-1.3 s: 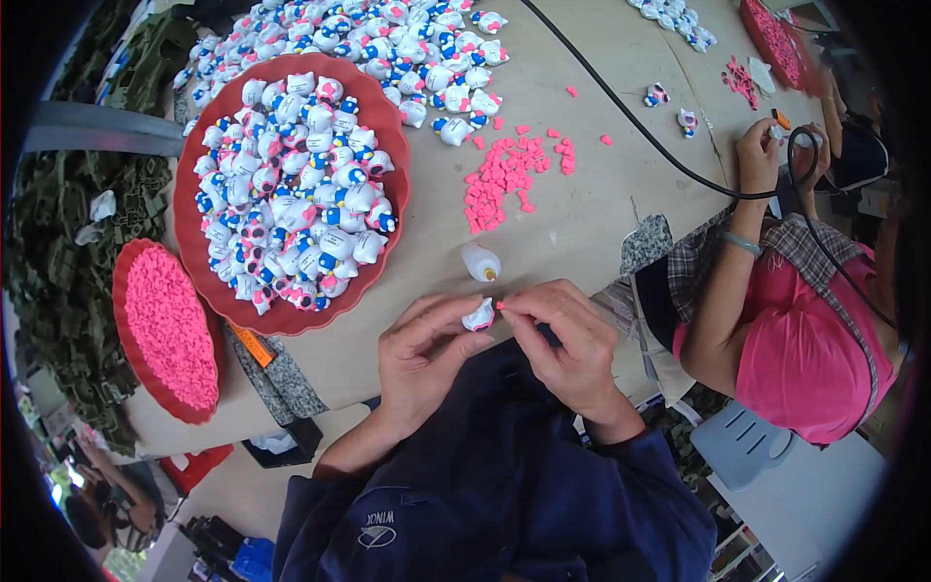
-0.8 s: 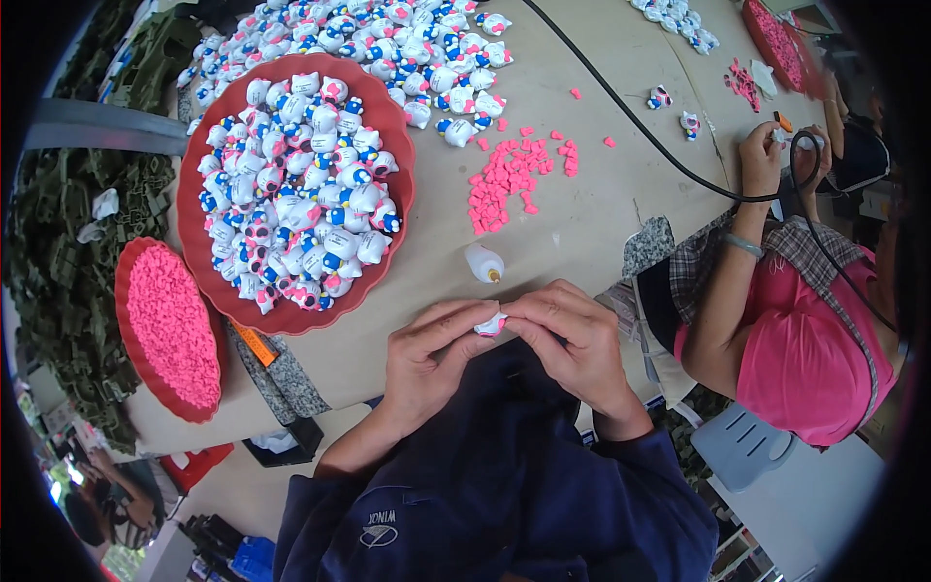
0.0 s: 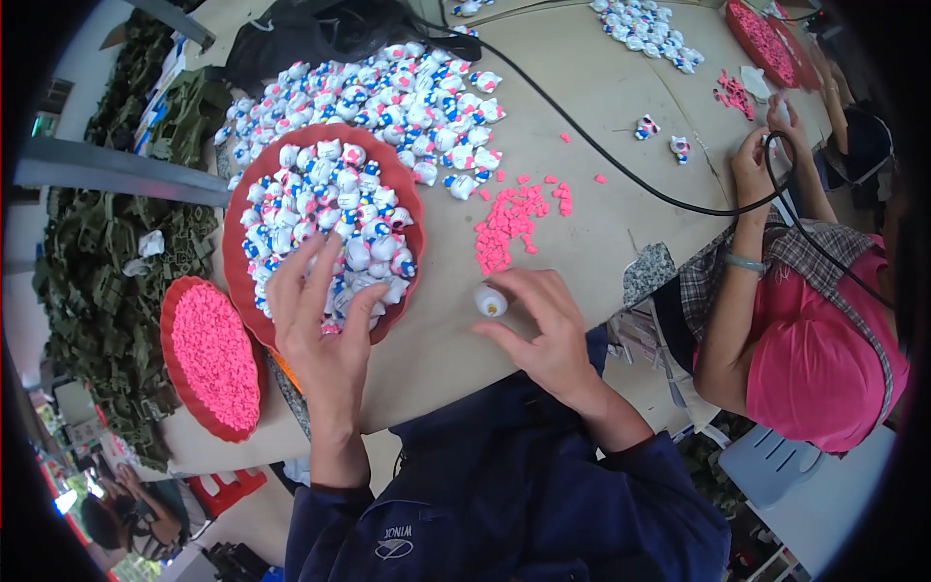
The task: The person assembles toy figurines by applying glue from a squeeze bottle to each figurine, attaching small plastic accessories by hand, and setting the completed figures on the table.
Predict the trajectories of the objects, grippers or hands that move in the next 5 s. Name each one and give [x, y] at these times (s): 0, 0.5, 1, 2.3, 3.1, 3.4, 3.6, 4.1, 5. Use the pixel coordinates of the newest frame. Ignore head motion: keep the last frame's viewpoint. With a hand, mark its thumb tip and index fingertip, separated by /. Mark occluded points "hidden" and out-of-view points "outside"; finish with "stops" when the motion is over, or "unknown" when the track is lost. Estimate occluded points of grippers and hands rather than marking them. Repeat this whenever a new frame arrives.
translucent glue squeeze bottle: [490, 301] [606, 336] [646, 354] [548, 359] [527, 306] [495, 293] stops
white cat figurine with sunglasses: [679, 148] [679, 148] hidden [458, 331] [461, 347] [460, 348] [463, 347] [493, 352] hidden
white cat figurine with sunglasses: [646, 128] [641, 118] hidden [431, 360] [431, 371] [431, 375] [434, 374] [454, 376] [357, 337]
small pink plastic bow: hidden hidden hidden [527, 249] [527, 249] [527, 249] [524, 249] [506, 354] hidden
left hand: [365, 283]/[342, 247] [638, 169]/[641, 127] [659, 232]/[668, 208] [484, 349]/[469, 313] [483, 365]/[467, 328] [481, 367]/[464, 329] [482, 366]/[465, 330] [501, 368]/[489, 338] [415, 316]/[365, 275]
right hand: [491, 319]/[502, 286] [594, 342]/[619, 318] [627, 365]/[646, 332] [523, 375]/[536, 333] [523, 319]/[528, 285] [519, 305]/[524, 280] [538, 259]/[540, 245] [517, 355]/[523, 338] [520, 338]/[527, 314]

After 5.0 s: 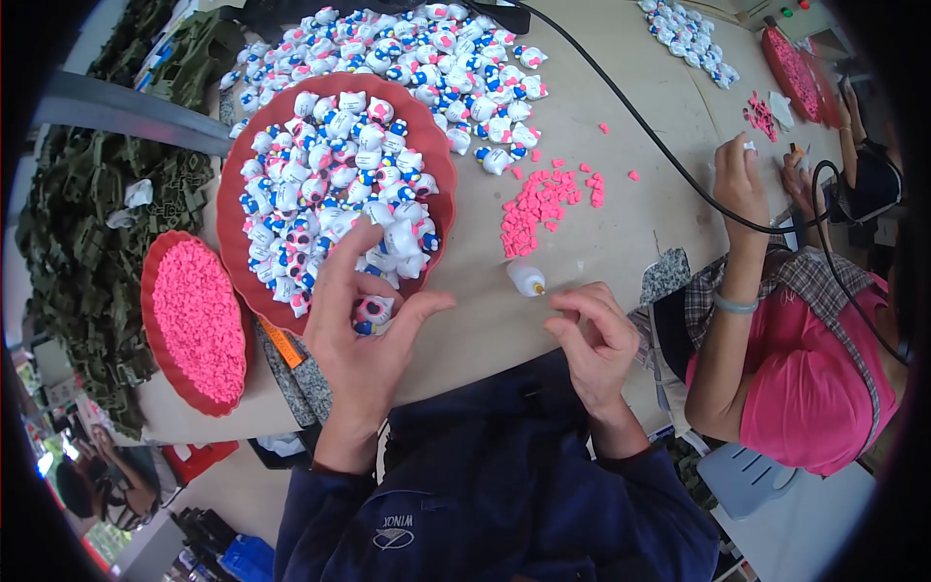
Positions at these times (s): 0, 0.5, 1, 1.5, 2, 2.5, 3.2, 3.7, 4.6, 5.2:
translucent glue squeeze bottle: [527, 278] [576, 323] [597, 355] [591, 365] [582, 359] [598, 347] [511, 288] stops
white cat figurine with sunglasses: [372, 313] [476, 335] [491, 326] [494, 326] [494, 324] [487, 320] [473, 330] [491, 335] [502, 337] [499, 339]
small pink plastic bow: hidden hidden hidden hidden hidden hidden hidden [534, 318] [511, 343] [508, 345]
left hand: [435, 293]/[386, 243] [478, 351]/[487, 311] [475, 338]/[493, 302] [486, 340]/[492, 303] [485, 340]/[486, 309] [479, 339]/[476, 307] [467, 348]/[460, 316] [485, 355]/[479, 322] [499, 356]/[500, 328] [498, 356]/[497, 327]
right hand: [539, 328]/[551, 304] [559, 337]/[574, 300] [557, 371]/[582, 325] [552, 382]/[577, 334] [548, 379]/[568, 332] [557, 366]/[576, 325] [555, 269]/[560, 247] [546, 317]/[545, 309] [522, 346]/[521, 331] [516, 349]/[524, 339]

